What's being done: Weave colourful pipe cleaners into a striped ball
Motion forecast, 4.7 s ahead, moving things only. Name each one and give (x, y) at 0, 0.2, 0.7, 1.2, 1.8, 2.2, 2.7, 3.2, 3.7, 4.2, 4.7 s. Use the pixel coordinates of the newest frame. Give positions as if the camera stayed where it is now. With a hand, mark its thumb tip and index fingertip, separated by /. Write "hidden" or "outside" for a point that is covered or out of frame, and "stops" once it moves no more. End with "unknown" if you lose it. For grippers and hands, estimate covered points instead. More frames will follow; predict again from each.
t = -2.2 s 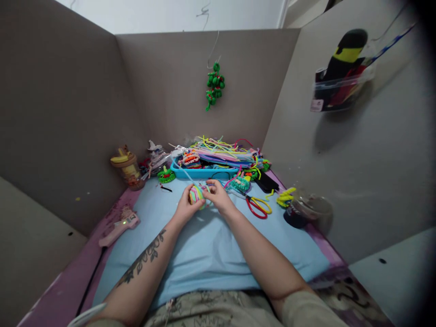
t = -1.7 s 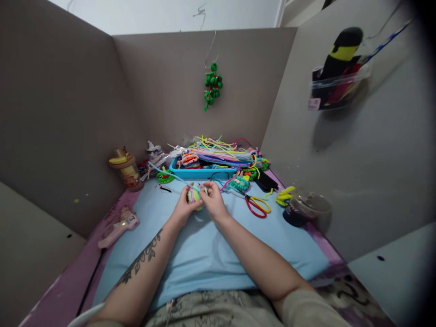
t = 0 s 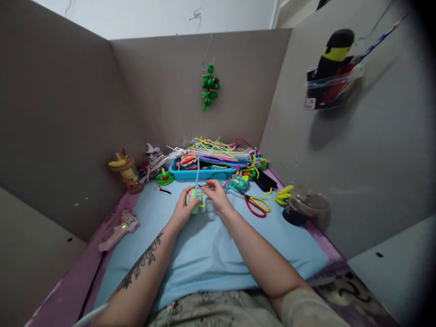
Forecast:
striped pipe cleaner ball: (196, 200) (199, 205) (198, 204) (193, 197) (197, 198) (192, 196) (192, 196) (195, 199) (188, 195) (175, 191) (191, 197)
left hand: (198, 198)/(194, 188) (199, 202)/(199, 191) (200, 207)/(200, 192) (197, 205)/(196, 188) (199, 208)/(203, 195) (196, 203)/(193, 188) (196, 201)/(192, 187) (200, 204)/(197, 190) (192, 194)/(187, 185) (180, 189)/(173, 183) (195, 199)/(192, 187)
right hand: (204, 187)/(207, 182) (220, 180)/(217, 170) (228, 176)/(222, 173) (213, 185)/(209, 185) (204, 192)/(207, 191) (206, 200)/(198, 197) (204, 201)/(195, 197) (200, 204)/(199, 199) (200, 196)/(195, 199) (186, 228)/(178, 236) (200, 196)/(193, 191)

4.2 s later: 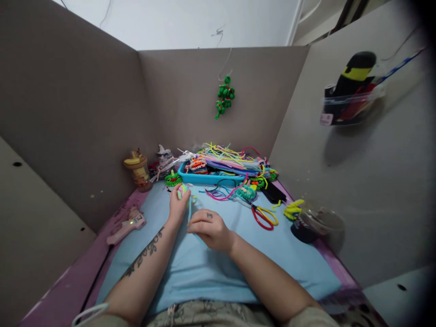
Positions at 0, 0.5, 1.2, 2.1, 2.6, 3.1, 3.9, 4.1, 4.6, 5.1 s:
striped pipe cleaner ball: (184, 193) (199, 201) (201, 202) (202, 205) (198, 201) (200, 200) (200, 200) (197, 198) (200, 202) (203, 211)
left hand: (188, 191)/(182, 185) (203, 202)/(200, 190) (207, 210)/(206, 195) (208, 213)/(207, 196) (203, 203)/(200, 192) (205, 206)/(202, 192) (208, 209)/(202, 190) (206, 207)/(194, 186) (207, 212)/(201, 190) (209, 220)/(210, 198)
right hand: (194, 230)/(186, 237) (208, 200)/(201, 194) (207, 203)/(207, 200) (208, 204)/(209, 198) (207, 199)/(205, 200) (208, 196)/(209, 195) (207, 198)/(207, 200) (204, 201)/(204, 202) (214, 198)/(206, 190) (220, 195)/(211, 195)

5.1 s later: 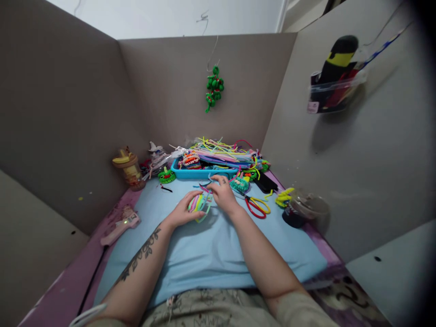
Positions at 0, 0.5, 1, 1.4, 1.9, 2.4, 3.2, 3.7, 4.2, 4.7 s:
striped pipe cleaner ball: (198, 205) (196, 200) (201, 199) (198, 199) (192, 195) (190, 194) (192, 196) (195, 198) (196, 200) (198, 202)
left hand: (204, 214)/(204, 193) (202, 211)/(200, 190) (201, 211)/(206, 195) (199, 207)/(202, 191) (199, 203)/(192, 185) (198, 201)/(190, 185) (199, 204)/(192, 186) (202, 205)/(196, 188) (203, 208)/(198, 189) (205, 211)/(201, 190)
right hand: (213, 189)/(205, 189) (219, 183)/(213, 182) (212, 184)/(211, 183) (205, 196)/(203, 191) (205, 201)/(196, 197) (202, 199)/(196, 200) (200, 195)/(198, 187) (200, 196)/(199, 189) (201, 197)/(200, 192) (201, 197)/(201, 198)

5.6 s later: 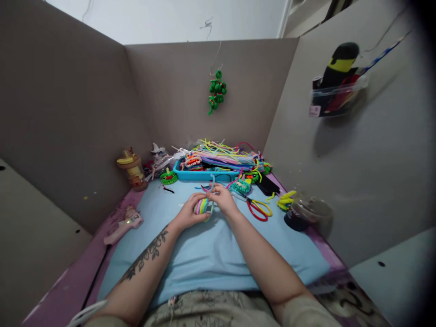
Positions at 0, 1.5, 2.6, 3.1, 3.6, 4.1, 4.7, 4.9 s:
striped pipe cleaner ball: (202, 206) (199, 201) (199, 202) (198, 200) (199, 201) (199, 200) (195, 197) (196, 197)
left hand: (209, 215)/(208, 197) (201, 203)/(198, 191) (200, 203)/(199, 192) (204, 209)/(198, 189) (206, 211)/(201, 191) (206, 210)/(201, 190) (203, 205)/(193, 187) (203, 206)/(193, 185)
right hand: (206, 192)/(209, 196) (203, 197)/(203, 200) (203, 197)/(202, 200) (204, 195)/(203, 198) (203, 200)/(203, 204) (205, 195)/(204, 198) (202, 196)/(202, 194) (201, 198)/(202, 202)

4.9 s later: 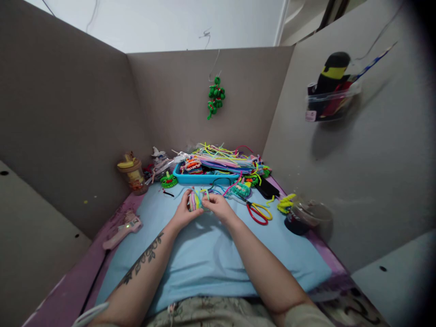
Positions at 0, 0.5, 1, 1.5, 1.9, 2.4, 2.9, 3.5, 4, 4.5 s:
left hand: (203, 210)/(193, 189) (203, 212)/(198, 190) (204, 210)/(194, 189) (208, 216)/(204, 194) (210, 213)/(204, 195) (201, 207)/(195, 192) (202, 209)/(196, 192) (205, 215)/(200, 195) stops
right hand: (201, 202)/(202, 205) (202, 211)/(199, 212) (206, 199)/(206, 195) (204, 200)/(208, 200) (204, 196)/(209, 199) (202, 204)/(200, 206) (202, 204)/(202, 205) (203, 209)/(203, 208) (204, 209)/(203, 204) (204, 202)/(205, 196)

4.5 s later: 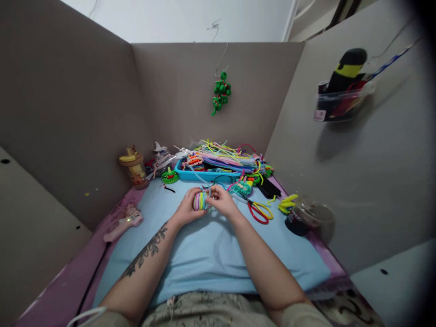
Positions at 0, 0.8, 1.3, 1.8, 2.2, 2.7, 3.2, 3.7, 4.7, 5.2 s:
left hand: (205, 211)/(204, 191) (210, 215)/(208, 194) (212, 212)/(198, 187) (208, 211)/(198, 187) (209, 218)/(208, 193) (199, 204)/(192, 184) (200, 203)/(191, 184) (203, 207)/(201, 187) (204, 204)/(194, 185) (204, 205)/(196, 187)
right hand: (206, 199)/(207, 193) (209, 191)/(213, 186) (211, 190)/(217, 182) (214, 189)/(213, 186) (215, 193)/(206, 192) (208, 200)/(200, 200) (208, 204)/(199, 204) (209, 193)/(210, 189) (209, 198)/(204, 191) (208, 205)/(200, 201)

